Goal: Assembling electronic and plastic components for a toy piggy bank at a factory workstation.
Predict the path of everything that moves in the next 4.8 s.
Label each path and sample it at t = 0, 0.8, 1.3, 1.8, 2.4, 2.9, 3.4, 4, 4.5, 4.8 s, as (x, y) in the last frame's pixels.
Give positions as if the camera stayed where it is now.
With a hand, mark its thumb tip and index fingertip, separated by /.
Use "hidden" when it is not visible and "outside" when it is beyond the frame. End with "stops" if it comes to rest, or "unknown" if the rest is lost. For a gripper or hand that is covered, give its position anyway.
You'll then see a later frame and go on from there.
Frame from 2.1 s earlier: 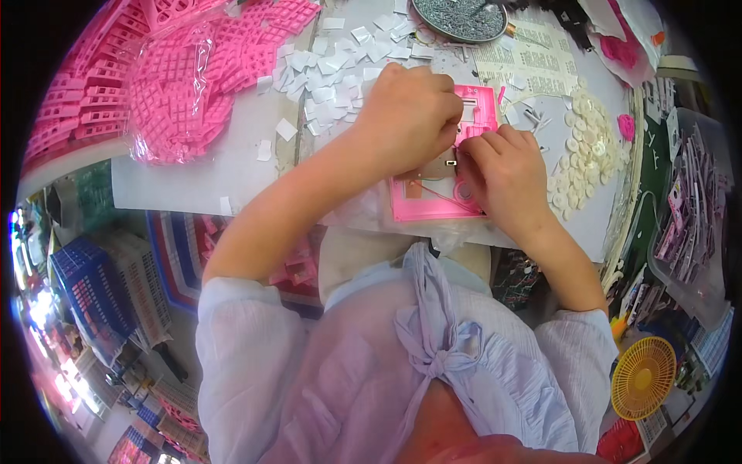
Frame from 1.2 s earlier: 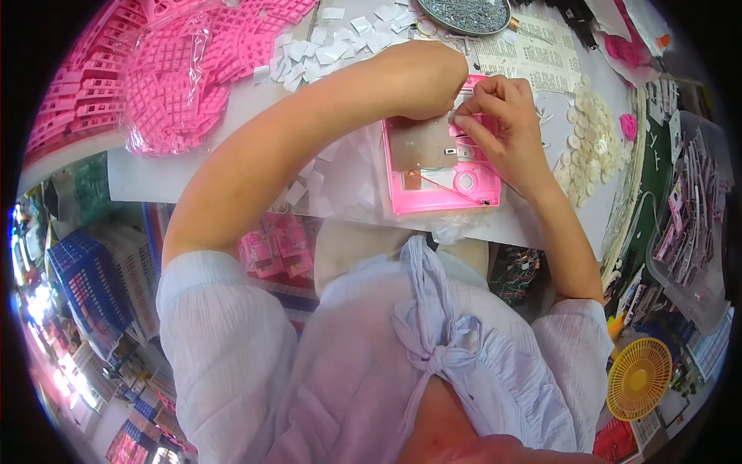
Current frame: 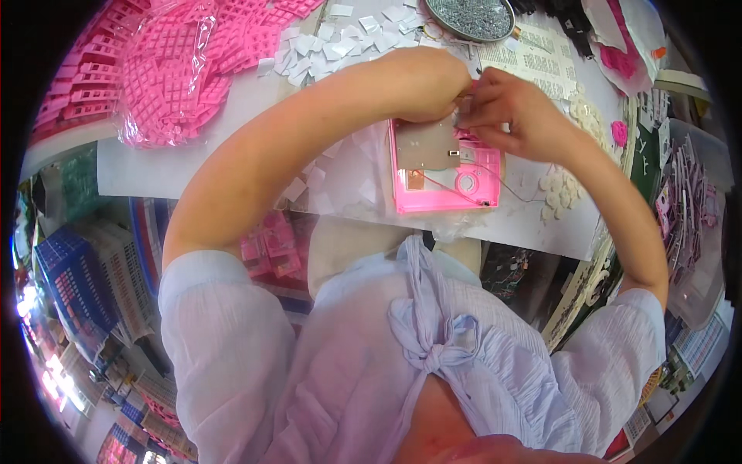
black plastic roller module: hidden hidden hidden (517, 4) (444, 150) (461, 137) (448, 134) (435, 142) (438, 142) (442, 136)
left hand: (445, 106)/(438, 103) (431, 77)/(424, 70) (436, 104)/(440, 98) (431, 118)/(434, 112) (410, 113)/(411, 104) (422, 115)/(422, 109) (422, 116)/(429, 110) (433, 119)/(426, 109) (432, 113)/(425, 106) (475, 18)/(460, 13)
right hand: (483, 132)/(468, 121) (461, 84)/(462, 73) (461, 123)/(456, 86) (519, 5)/outside (458, 167)/(446, 124) (481, 157)/(481, 105) (471, 154)/(460, 111) (469, 154)/(452, 126) (476, 166)/(459, 127) unknown

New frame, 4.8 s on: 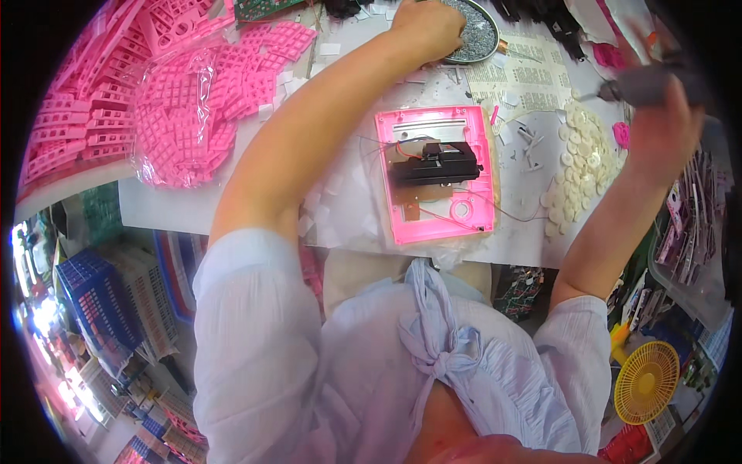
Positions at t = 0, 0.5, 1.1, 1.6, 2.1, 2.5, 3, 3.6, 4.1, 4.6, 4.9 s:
black plastic roller module: (436, 167) (436, 167) (447, 160) (436, 167) (433, 168) (436, 172) (436, 127) (427, 121) (430, 123) stops
gray electric screwdriver: (655, 86) (556, 24) (624, 237) (598, 187) (588, 185) (587, 169) outside outside outside outside (576, 14)
left hand: (459, 36)/(445, 33) (459, 26)/(450, 27) (440, 186)/(445, 179) (421, 190)/(420, 152) (422, 191)/(419, 153) (426, 189)/(422, 157) (420, 184)/(393, 127) (424, 181)/(408, 128) (417, 166)/(410, 125) (459, 31)/(454, 27) (448, 27)/(440, 29)

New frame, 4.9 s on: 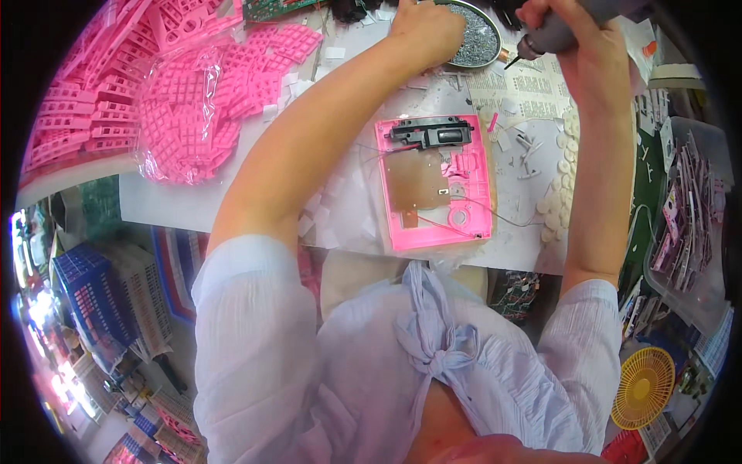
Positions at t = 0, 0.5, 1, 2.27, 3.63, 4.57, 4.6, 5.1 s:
black plastic roller module: (430, 133) (430, 133) (430, 133) (413, 132) hidden hidden hidden hidden
gray electric screwdriver: (574, 23) (602, 50) (636, 211) (627, 46) stops
dark pink round knob: hidden hidden hidden hidden (597, 64) (452, 189) (453, 188) (454, 195)
left hand: (449, 35)/(442, 37) (449, 31)/(436, 23) (448, 188)/(450, 179) (391, 152)/(396, 118) (439, 221)/(444, 206) (435, 253)/(443, 222) (438, 253)/(447, 220) (242, 93)/(222, 67)
right hand: outside (560, 47)/(542, 5) (593, 224)/(590, 149) (520, 48)/(511, 11) (600, 68)/(599, 63) (463, 182)/(471, 181) (462, 181)/(470, 181) (490, 178)/(489, 151)

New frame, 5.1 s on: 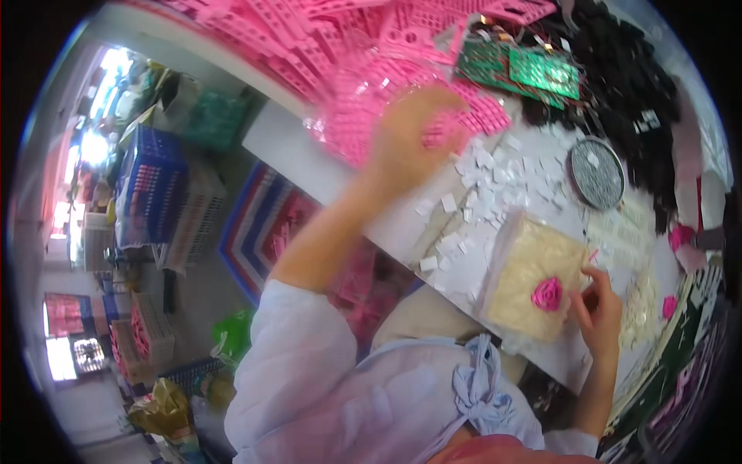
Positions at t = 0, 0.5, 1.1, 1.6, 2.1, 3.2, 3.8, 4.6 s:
pink plastic panel with keypad holes: hidden outside (566, 283) (530, 242) (559, 283) (565, 256) (554, 262) (539, 258)
cartoon-printed faceplate card: hidden hidden hidden (688, 373) (644, 357) (668, 312) (643, 305) (637, 300)
left hand: (460, 136)/(460, 107) outside (521, 268)/(531, 206) (508, 249)/(517, 199) (540, 251)/(547, 251) (523, 274)/(514, 192) (518, 279)/(502, 201) (496, 187)/(510, 199)
right hand: (574, 295)/(583, 274) (566, 302)/(568, 290) (568, 320)/(554, 306) (682, 384)/(687, 379) (665, 369)/(675, 351) (559, 317)/(576, 262) (533, 326)/(568, 263) (545, 344)/(561, 284)

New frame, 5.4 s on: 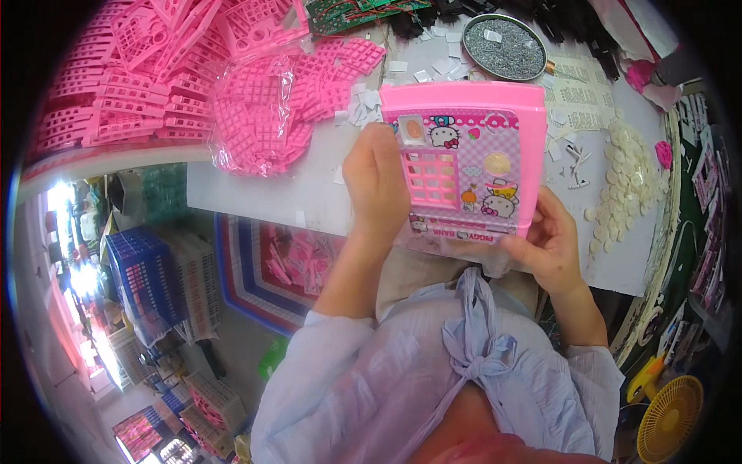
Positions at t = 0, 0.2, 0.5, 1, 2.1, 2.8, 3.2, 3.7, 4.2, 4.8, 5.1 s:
gray electric screwdriver: (664, 87) (664, 87) (664, 87) (664, 87) (664, 87) (664, 87) (664, 87) (664, 87) (664, 87) (662, 113) (649, 209)
pink plastic panel with keypad holes: (464, 160) (467, 145) (471, 151) (493, 185) stops
cartoon-printed faceplate card: (456, 176) (461, 160) (464, 165) hidden hidden hidden hidden hidden hidden hidden hidden
small white plastic disc: hidden hidden hidden hidden hidden (514, 182) (506, 196) stops
left hand: (379, 131)/(400, 151) (375, 127)/(403, 150) (391, 162)/(417, 160) (432, 210)/(453, 197) (468, 250)/(489, 212) (505, 200)/(503, 188) (485, 220)/(492, 199) (482, 220)/(491, 198) (501, 58)/(493, 47) (529, 108)/(517, 103) (511, 212)/(514, 206)
right hand: (504, 243)/(508, 181) (507, 227)/(510, 169) (502, 232)/(508, 176) (547, 174)/(530, 146) (609, 151)/(609, 140) (523, 182)/(521, 168) (518, 190)/(520, 180) (517, 192)/(519, 179) unknown

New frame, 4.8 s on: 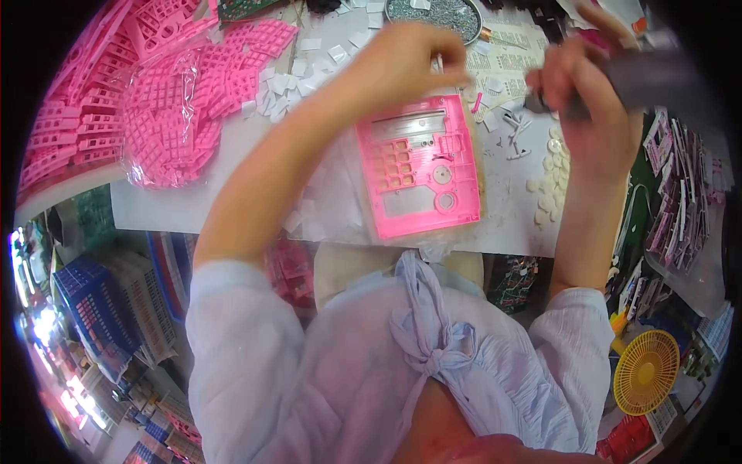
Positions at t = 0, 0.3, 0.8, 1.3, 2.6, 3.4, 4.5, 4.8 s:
gray electric screwdriver: (632, 84) (624, 196) (616, 202) (550, 203) outside outside outside hidden
pink keypad button grid: hidden hidden hidden hidden (355, 96) (432, 95) (413, 221) (399, 168)
pink keypad button grid: hidden hidden hidden hidden (360, 134) (291, 133) (276, 124) (276, 124)
left hand: (462, 76)/(448, 72) (446, 192)/(449, 185) (444, 190)/(441, 173) (427, 202)/(430, 195) (329, 96)/(341, 80) (304, 147)/(287, 114) (366, 233)/(369, 215) (356, 205)/(356, 195)
right hand: (570, 48)/outside (576, 212)/(575, 111) (536, 205)/(537, 141) (444, 178)/(457, 170) (370, 102)/(363, 85) (450, 96)/(443, 94) (422, 207)/(421, 193) (394, 155)/(396, 140)

